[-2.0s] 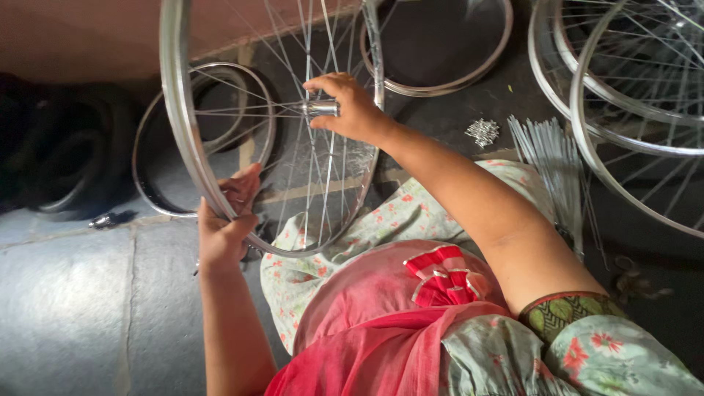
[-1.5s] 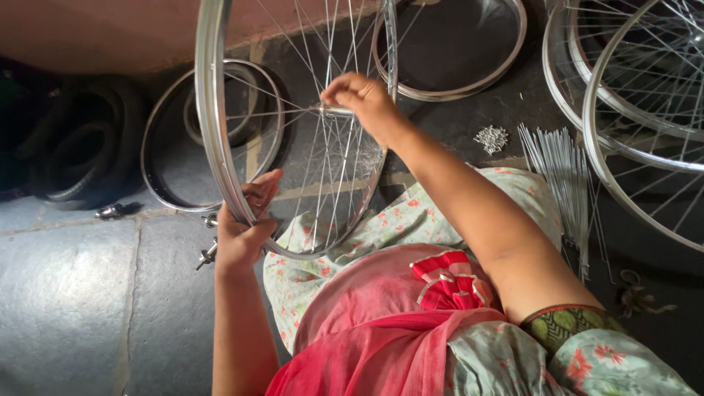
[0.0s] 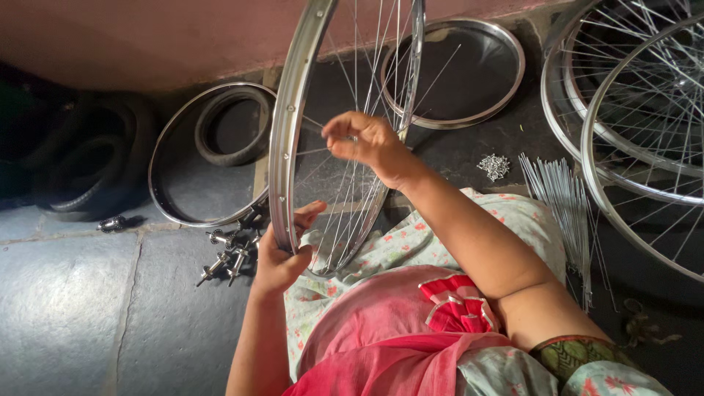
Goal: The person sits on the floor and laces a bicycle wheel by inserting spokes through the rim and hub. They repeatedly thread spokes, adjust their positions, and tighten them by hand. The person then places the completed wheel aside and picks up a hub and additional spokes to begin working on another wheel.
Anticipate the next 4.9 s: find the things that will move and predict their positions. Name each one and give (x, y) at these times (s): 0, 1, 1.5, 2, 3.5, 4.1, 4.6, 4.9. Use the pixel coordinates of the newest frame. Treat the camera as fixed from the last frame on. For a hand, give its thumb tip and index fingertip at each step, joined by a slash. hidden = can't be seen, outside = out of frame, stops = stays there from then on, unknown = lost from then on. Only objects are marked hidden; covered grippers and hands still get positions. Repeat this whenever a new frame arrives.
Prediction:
partly laced silver bicycle wheel: (341, 126) (327, 135) (306, 137) (289, 137) (378, 119) (367, 121) (374, 123) (372, 124)
left hand: (307, 250)/(305, 223) (285, 220)/(284, 178) (282, 261)/(275, 211) (259, 262)/(251, 211) (424, 171)/(429, 167) (414, 178)/(422, 174) (421, 172)/(430, 168) (420, 173)/(430, 167)
right hand: (334, 140)/(329, 134) (392, 147)/(387, 132) (493, 175)/(490, 173) (487, 177)/(488, 173) (424, 262)/(422, 255) (450, 250)/(446, 244) (446, 180)/(446, 174) (432, 178)/(429, 169)

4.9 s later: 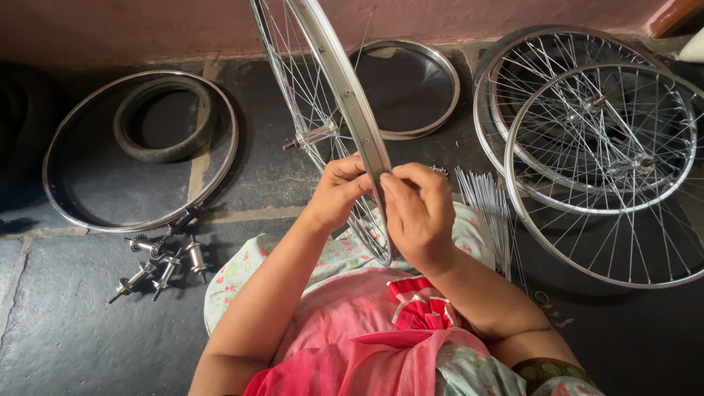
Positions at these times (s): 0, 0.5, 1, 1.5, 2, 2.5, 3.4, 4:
partly laced silver bicycle wheel: (330, 128) (324, 127) (325, 130) (325, 135) (321, 126) (320, 126) (290, 120) (282, 125)
left hand: (373, 179)/(382, 173) (365, 185)/(372, 179) (366, 186)/(377, 184) (363, 193)/(372, 188) (362, 196)/(368, 192) (356, 193)/(368, 192) (277, 216)/(257, 180) (237, 224)/(229, 189)
right hand: (387, 183)/(386, 174) (373, 197)/(373, 192) (390, 209)/(400, 183) (388, 223)/(410, 196) (385, 224)/(405, 197) (382, 227)/(403, 199) (326, 233)/(316, 215) (324, 98)/(323, 80)

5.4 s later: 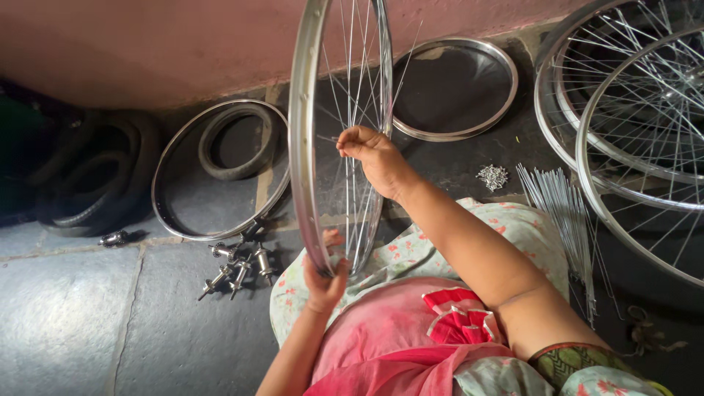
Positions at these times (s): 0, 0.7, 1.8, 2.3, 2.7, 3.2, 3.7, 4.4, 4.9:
partly laced silver bicycle wheel: (341, 137) (339, 144) (311, 151) (303, 147) (342, 145) (384, 135) (381, 137) (377, 142) (372, 148)
small silver spoke nipple: hidden hidden hidden hidden hidden hidden hidden (476, 195) (421, 188)
left hand: (343, 259)/(328, 237) (320, 230)/(314, 177) (279, 272)/(261, 208) (276, 244)/(256, 189) (383, 214)/(367, 178) (415, 186)/(423, 180) (415, 179)/(421, 189) (416, 182)/(423, 180) (416, 182)/(423, 180)
right hand: (347, 147)/(343, 145) (407, 135)/(401, 126) (474, 184)/(472, 180) (452, 163)/(448, 156) (407, 293)/(405, 288) (414, 286)/(414, 277) (419, 290)/(417, 281) (482, 202)/(483, 193) (425, 191)/(424, 185)

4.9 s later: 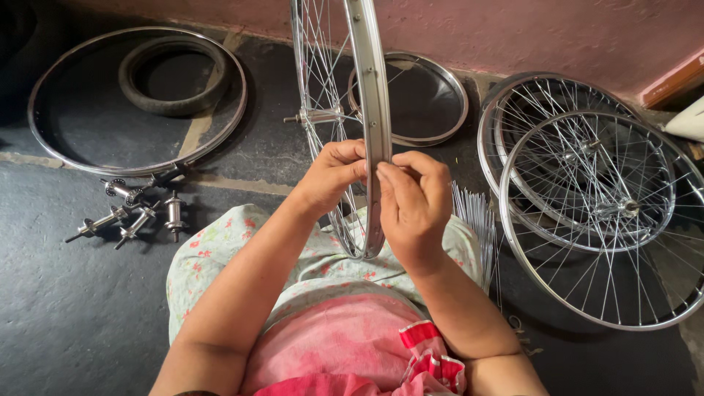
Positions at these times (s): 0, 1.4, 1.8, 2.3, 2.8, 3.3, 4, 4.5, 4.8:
partly laced silver bicycle wheel: (340, 116) (342, 115) (340, 116) (334, 116) (332, 115) (332, 114) (327, 115) (309, 116) (263, 106)
left hand: (370, 166)/(376, 166) (371, 169)/(378, 168) (370, 167)/(377, 167) (362, 175)/(373, 178) (358, 180)/(370, 185) (356, 186)/(370, 187) (355, 182)/(364, 193) (348, 206)/(328, 155) (250, 203)/(238, 155)
right hand: (382, 170)/(385, 162) (381, 171)/(383, 165) (380, 183)/(376, 169) (377, 209)/(378, 184) (353, 236)/(385, 207) (352, 238)/(382, 208) (347, 237)/(376, 208) (316, 247)/(352, 207) (325, 214)/(341, 185)

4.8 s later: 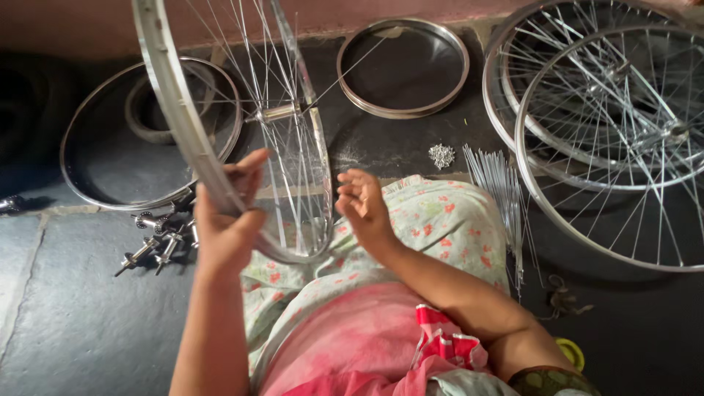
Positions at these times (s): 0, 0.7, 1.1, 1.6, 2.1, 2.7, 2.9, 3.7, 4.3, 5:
partly laced silver bicycle wheel: (248, 116) (274, 109) (284, 114) (286, 112) (310, 111) (309, 105) (309, 108) (283, 118) (259, 106) (239, 102)
left hand: (259, 212)/(235, 170) (251, 224)/(246, 191) (263, 229)/(251, 209) (267, 230)/(253, 210) (286, 231)/(277, 215) (290, 240)/(284, 224) (300, 244)/(276, 210) (282, 238)/(276, 213) (269, 243)/(260, 214) (251, 251)/(232, 216)
right hand: (338, 206)/(349, 173) (340, 64)/(344, 32) (308, 139)/(285, 124) (313, 134)/(288, 122) (310, 122)/(321, 129) (313, 118)/(310, 114) (307, 131)/(305, 127) (293, 182)/(285, 174) (449, 171)/(448, 169) (437, 175)/(437, 169)

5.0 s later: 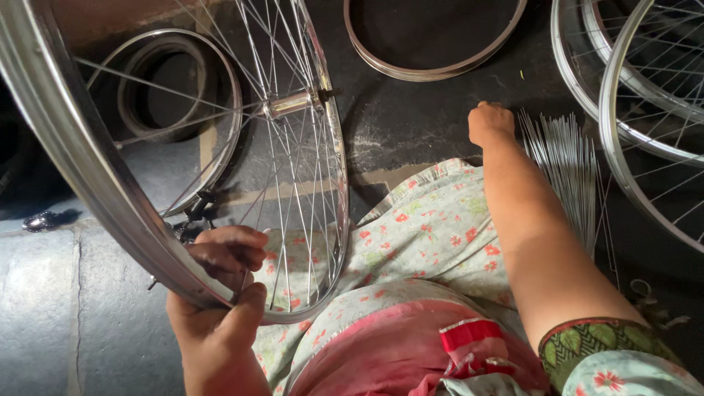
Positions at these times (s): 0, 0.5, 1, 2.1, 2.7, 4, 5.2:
partly laced silver bicycle wheel: (215, 116) (253, 104) (306, 103) (311, 104) (306, 115) (311, 109) (317, 106)
left hand: (260, 294)/(231, 263) (295, 229)/(290, 192) (368, 218)/(371, 169) (377, 179)/(389, 174) (388, 173)/(397, 167) (396, 164)/(403, 155) (401, 169)/(408, 164)
right hand: (480, 127)/(480, 119) (409, 190)/(402, 192) (389, 258)/(384, 256) (418, 252)/(416, 248) (418, 198)/(413, 194) (409, 186)/(406, 186) (422, 176)/(425, 175)

